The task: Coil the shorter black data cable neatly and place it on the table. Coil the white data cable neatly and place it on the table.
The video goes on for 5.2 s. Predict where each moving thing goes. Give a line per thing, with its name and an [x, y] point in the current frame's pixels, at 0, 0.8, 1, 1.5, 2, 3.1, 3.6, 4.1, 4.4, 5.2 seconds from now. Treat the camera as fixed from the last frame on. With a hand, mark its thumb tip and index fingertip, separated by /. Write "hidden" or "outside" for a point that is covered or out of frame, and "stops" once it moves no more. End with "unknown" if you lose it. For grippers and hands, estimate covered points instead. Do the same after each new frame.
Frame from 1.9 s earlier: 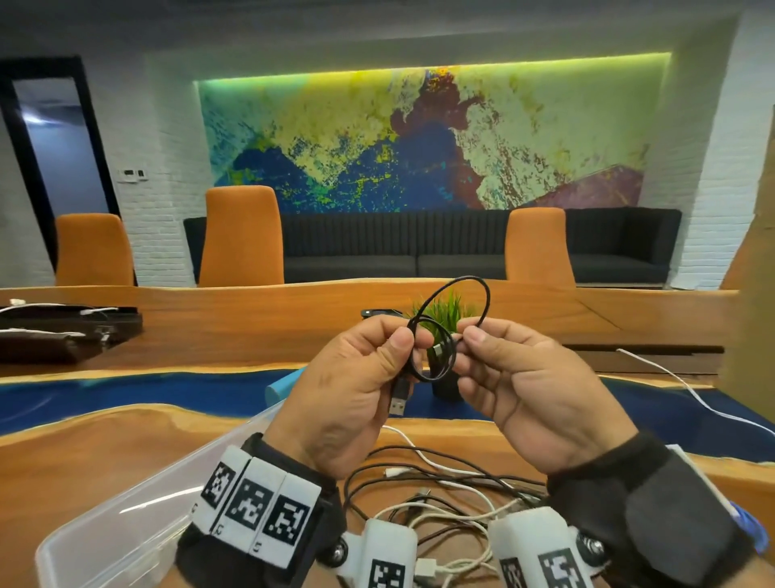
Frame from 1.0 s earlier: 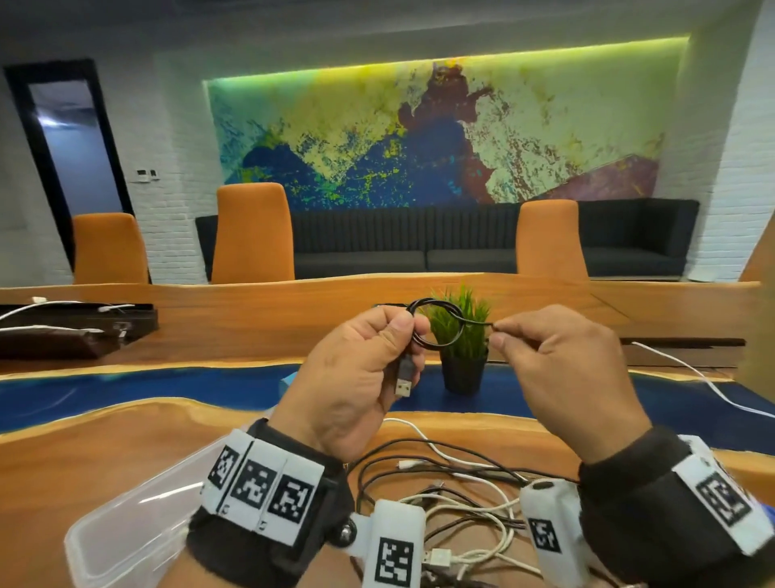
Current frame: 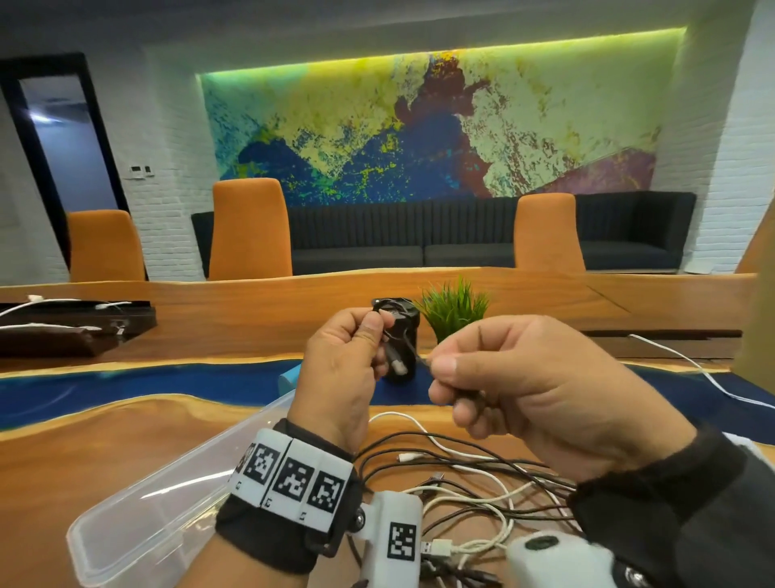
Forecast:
short black data cable: [401, 337] [439, 342] [429, 341] [443, 362] [464, 367] [454, 353] [450, 355] [475, 387] [503, 389] [669, 501]
left hand: [374, 314]/[395, 321] [419, 326]/[438, 334] [413, 320]/[419, 302] [423, 336]/[437, 327] [446, 335]/[451, 339] [419, 325]/[440, 319] [427, 337]/[435, 316] [454, 360]/[463, 323] [473, 359]/[471, 328] [412, 502]/[422, 499]
right hand: [436, 375]/[431, 376] [445, 353]/[440, 343] [452, 340]/[447, 331] [480, 325]/[460, 340] [468, 328]/[464, 319] [455, 349]/[455, 326] [450, 351]/[449, 322] [472, 340]/[469, 345] [494, 337]/[483, 345] [706, 461]/[701, 473]

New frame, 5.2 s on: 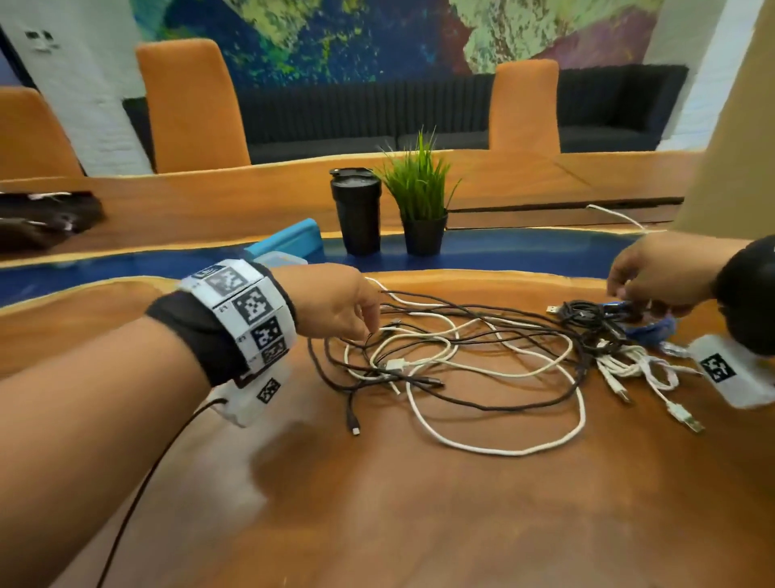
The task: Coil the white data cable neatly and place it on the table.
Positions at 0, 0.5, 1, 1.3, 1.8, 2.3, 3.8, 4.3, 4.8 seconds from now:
off-white data cable: [430, 349] [430, 349] [430, 349] [430, 349] [430, 349] [385, 361] [413, 92] [412, 102] [410, 114]
long black cable: [448, 358] [448, 358] [448, 358] [448, 358] [448, 358] [374, 348] [441, 350] [422, 338] [364, 302]
left hand: [369, 332]/[378, 330] [357, 383]/[366, 366] [340, 348]/[349, 349] [358, 352]/[361, 339] [347, 332]/[333, 329] [340, 294]/[337, 289] [407, 178]/[404, 153] unknown
right hand: [622, 287]/[616, 298] [437, 359]/[428, 369] [408, 313]/[402, 319] [394, 314]/[379, 319] [412, 332]/[390, 318] [404, 350]/[397, 359] outside unknown

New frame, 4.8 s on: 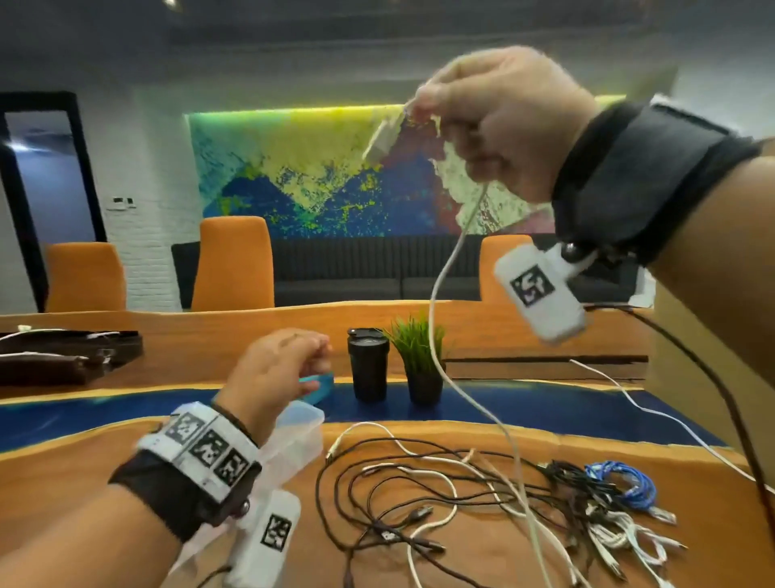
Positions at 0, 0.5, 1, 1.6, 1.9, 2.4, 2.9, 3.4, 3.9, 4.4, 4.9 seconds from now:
off-white data cable: [415, 359] [415, 376] [361, 303] [373, 289] [378, 332] [376, 324] [369, 313] [395, 324] [403, 333] [392, 307] [393, 357]
long black cable: [424, 497] [424, 497] [424, 497] [424, 497] [424, 497] [424, 497] [424, 497] [424, 497] [404, 520] [402, 458] [402, 458]

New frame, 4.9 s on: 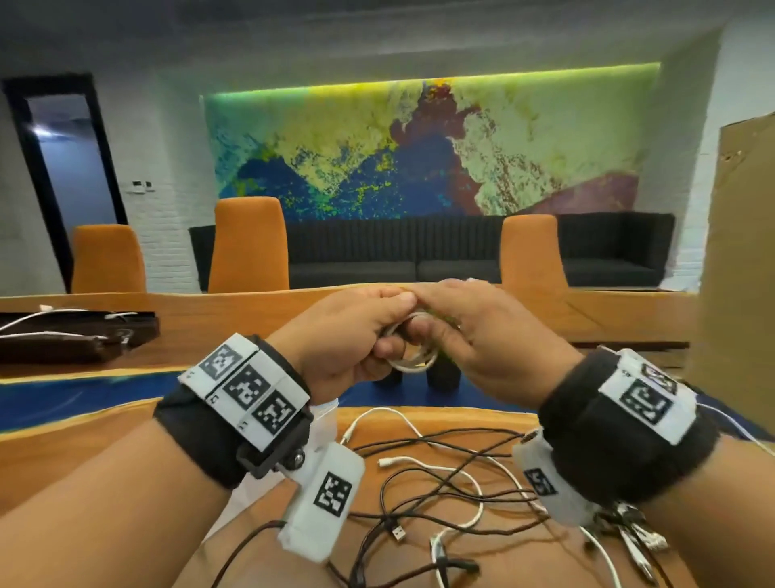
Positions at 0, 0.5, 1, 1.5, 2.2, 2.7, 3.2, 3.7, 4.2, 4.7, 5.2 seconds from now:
off-white data cable: [413, 342] [418, 315] [420, 331] [361, 301] [386, 309] [411, 318] [355, 308] [391, 315] [423, 327] [416, 321] [398, 315]
left hand: [411, 296]/[425, 313] [396, 286]/[404, 297] [409, 320]/[417, 314] [341, 294]/[345, 286] [365, 300]/[375, 290] [395, 313]/[402, 305] [337, 300]/[343, 294] [372, 309]/[379, 304] [402, 321]/[409, 313] [395, 308]/[399, 303] [390, 300]/[396, 294]
right hand: [416, 322]/[394, 301] [429, 289]/[410, 279] [426, 308]/[410, 295] [471, 328]/[462, 341] [469, 305]/[448, 300] [415, 323]/[398, 349] [508, 292]/[500, 298] [476, 331]/[474, 343] [485, 298]/[476, 299] [414, 350]/[402, 342] [433, 357]/[423, 364]

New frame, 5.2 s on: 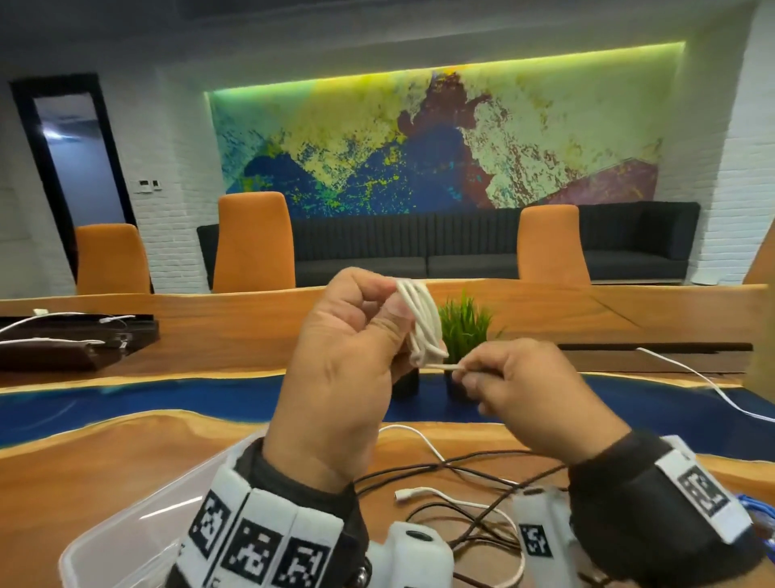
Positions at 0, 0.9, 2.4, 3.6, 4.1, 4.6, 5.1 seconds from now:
off-white data cable: [420, 325] [401, 343] [445, 367] [448, 416] [449, 385] [451, 385] [431, 366]
left hand: [411, 307]/[421, 300] [389, 312]/[401, 318] [434, 342]/[443, 342] [459, 406]/[466, 379] [451, 362]/[461, 315] [446, 359]/[450, 362] [428, 362]/[421, 353]
right hand: [462, 375]/[450, 384] [474, 373]/[461, 371] [468, 341]/[460, 340] [462, 357]/[451, 366] [467, 358]/[459, 378] [470, 360]/[458, 392] [443, 378]/[441, 362]

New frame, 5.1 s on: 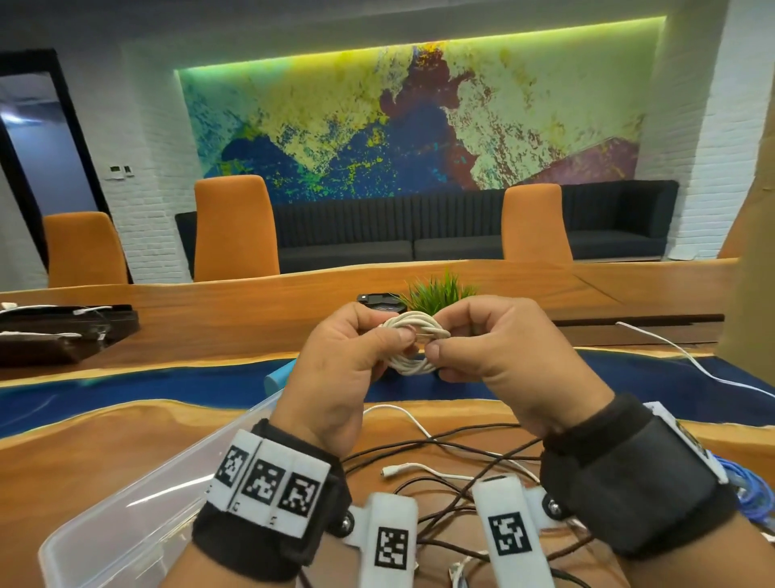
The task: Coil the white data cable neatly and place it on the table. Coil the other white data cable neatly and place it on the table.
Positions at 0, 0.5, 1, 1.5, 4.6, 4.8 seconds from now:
off-white data cable: [413, 342] [423, 345] [432, 349] [498, 328] [661, 481] [661, 481]
left hand: [410, 338]/[402, 329] [415, 332]/[418, 311] [432, 321]/[423, 320] [452, 331]/[450, 326] unknown
right hand: [425, 353]/[423, 337] [439, 354]/[436, 338] [443, 352]/[435, 339] [512, 316]/[500, 303] unknown

